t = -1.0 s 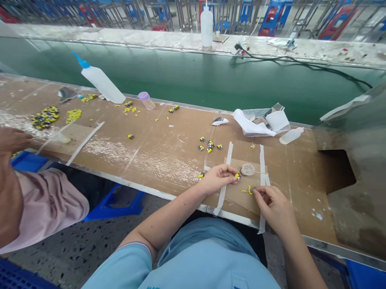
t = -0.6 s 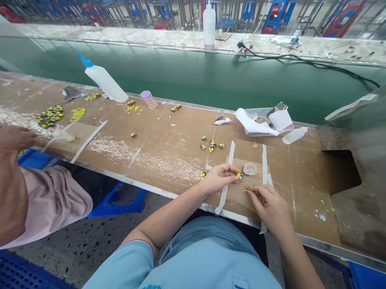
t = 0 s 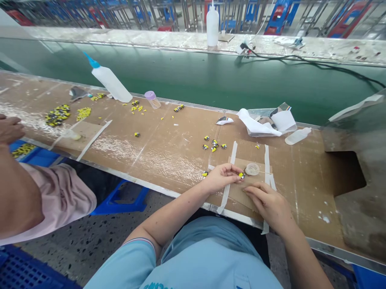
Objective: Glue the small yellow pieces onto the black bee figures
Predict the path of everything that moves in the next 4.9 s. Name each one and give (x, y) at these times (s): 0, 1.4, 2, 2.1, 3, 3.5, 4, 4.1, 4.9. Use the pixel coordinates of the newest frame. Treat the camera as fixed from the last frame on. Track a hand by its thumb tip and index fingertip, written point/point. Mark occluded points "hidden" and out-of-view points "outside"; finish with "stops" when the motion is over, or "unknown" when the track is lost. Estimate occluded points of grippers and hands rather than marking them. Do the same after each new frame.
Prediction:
black and yellow bee figure: (241, 176) (243, 183) (244, 184) (245, 185) (245, 187) (245, 187) (245, 188) (245, 186) (245, 185)
left hand: (245, 179)/(242, 174) (249, 186)/(243, 181) (246, 186)/(246, 181) stops
right hand: (251, 192)/(245, 192) (248, 193)/(242, 193) (251, 190)/(248, 192) (251, 189)/(248, 192) (252, 191)/(248, 189) (251, 194)/(247, 191) (251, 194)/(248, 192) (251, 193)/(248, 190) (249, 192)/(247, 184)

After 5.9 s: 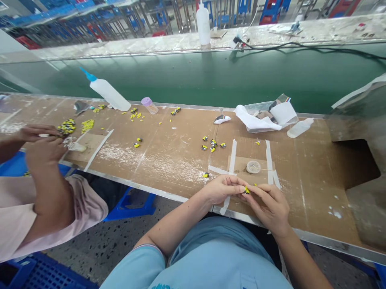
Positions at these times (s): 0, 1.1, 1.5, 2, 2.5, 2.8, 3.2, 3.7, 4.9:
black and yellow bee figure: (246, 189) (247, 188) (247, 188) (265, 185) (301, 184) (301, 183) (301, 182) (301, 182) hidden
black and yellow bee figure: (206, 175) (206, 175) (206, 175) (206, 175) (208, 178) (218, 177) (229, 177) stops
left hand: (247, 190)/(248, 188) (247, 188)/(251, 188) (248, 189)/(251, 188) (246, 193)/(248, 190) (207, 179)/(215, 179) (221, 181)/(220, 176) (231, 180)/(232, 173) stops
right hand: (249, 192)/(247, 187) (249, 190)/(247, 185) (248, 190)/(247, 185) (265, 188)/(265, 184) (292, 181)/(297, 184) (273, 178)/(276, 173) (266, 173)/(264, 169) (291, 179)/(296, 173) (273, 166)/(273, 164)

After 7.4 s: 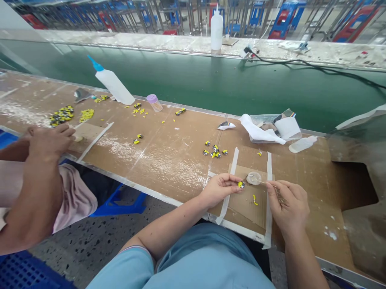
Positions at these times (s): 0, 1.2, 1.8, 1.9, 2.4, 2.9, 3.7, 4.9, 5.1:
black and yellow bee figure: (241, 185) (241, 185) (240, 184) (241, 185) (241, 187) (241, 191) stops
thin wooden glue stick: (262, 182) (256, 186) (263, 181) stops
left hand: (244, 189)/(241, 182) (244, 190)/(241, 182) (243, 189)/(241, 182) (243, 189)/(241, 182) (245, 192)/(242, 184) (242, 196)/(245, 188) (248, 197)/(248, 191) stops
right hand: (270, 185)/(267, 186) (270, 190)/(266, 191) (271, 186)/(270, 184) (268, 191)/(268, 192) (253, 195)/(254, 201) (252, 203)/(239, 197) (252, 197)/(249, 197) (250, 200)/(245, 197) (251, 198)/(245, 195)

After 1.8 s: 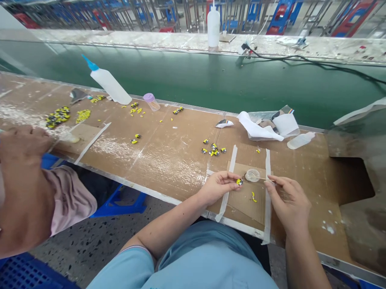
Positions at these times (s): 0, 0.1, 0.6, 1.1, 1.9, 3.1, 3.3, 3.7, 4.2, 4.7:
black and yellow bee figure: (239, 181) (240, 182) (240, 184) (240, 189) (244, 191) stops
left hand: (242, 187)/(240, 179) (242, 187)/(240, 180) (244, 189)/(241, 181) (241, 193)/(244, 185) (247, 194)/(248, 188) (246, 195)/(245, 191) (246, 193)/(245, 189) (246, 191)/(241, 189) (247, 191)/(246, 188) (244, 192)/(246, 191)
right hand: (270, 183)/(269, 181) (267, 188)/(267, 189) (252, 192)/(254, 198) (251, 200)/(238, 195) (251, 194)/(249, 194) (250, 197)/(244, 194) (250, 195)/(244, 192) (247, 195)/(242, 191) stops

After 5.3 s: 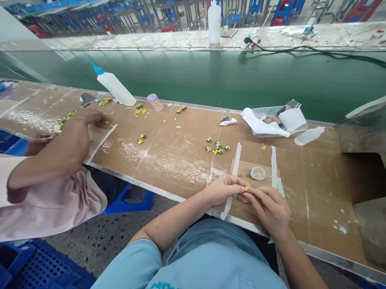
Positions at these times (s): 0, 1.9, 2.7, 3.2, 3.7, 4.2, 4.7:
black and yellow bee figure: (140, 141) hidden (213, 172) (245, 186) (248, 186) (248, 182) (247, 181)
thin wooden glue stick: (268, 176) (268, 176) (268, 176) (268, 176) (264, 176) (267, 176) (261, 181)
left hand: (250, 190)/(249, 189) (146, 144)/(152, 141) (213, 171)/(219, 170) (249, 181)/(244, 177) (249, 182)/(247, 178) stops
right hand: (250, 193)/(247, 189) (262, 200)/(260, 196) (265, 194)/(263, 192) (275, 183)/(284, 178) (272, 179)/(266, 176) (278, 180)/(273, 180) (274, 185)/(269, 186)

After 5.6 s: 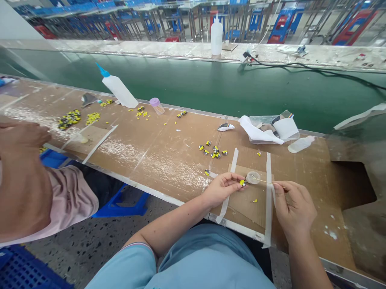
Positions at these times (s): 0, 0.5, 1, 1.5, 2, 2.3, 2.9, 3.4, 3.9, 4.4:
black and yellow bee figure: (242, 182) (243, 182) (243, 183) (243, 182) (242, 182) (243, 184) (245, 186) (245, 187) (246, 189) (247, 193)
thin wooden glue stick: (264, 181) (264, 183) (256, 186) (257, 186) (259, 183) (263, 181) stops
left hand: (245, 186)/(244, 181) (245, 187)/(243, 180) (246, 188)/(243, 180) (245, 187)/(242, 180) (246, 188)/(243, 181) (247, 190)/(244, 183) (247, 190)/(245, 184) (250, 191)/(246, 186) (249, 192)/(249, 187) (251, 197)/(251, 193)
right hand: (278, 186)/(273, 186) (278, 187)/(273, 188) (269, 189)/(266, 190) (271, 190)/(267, 191) (265, 190)/(264, 188) (256, 202)/(255, 205) (246, 194)/(244, 195) (248, 197)/(245, 195) (254, 196)/(252, 196) (253, 196)/(251, 198)

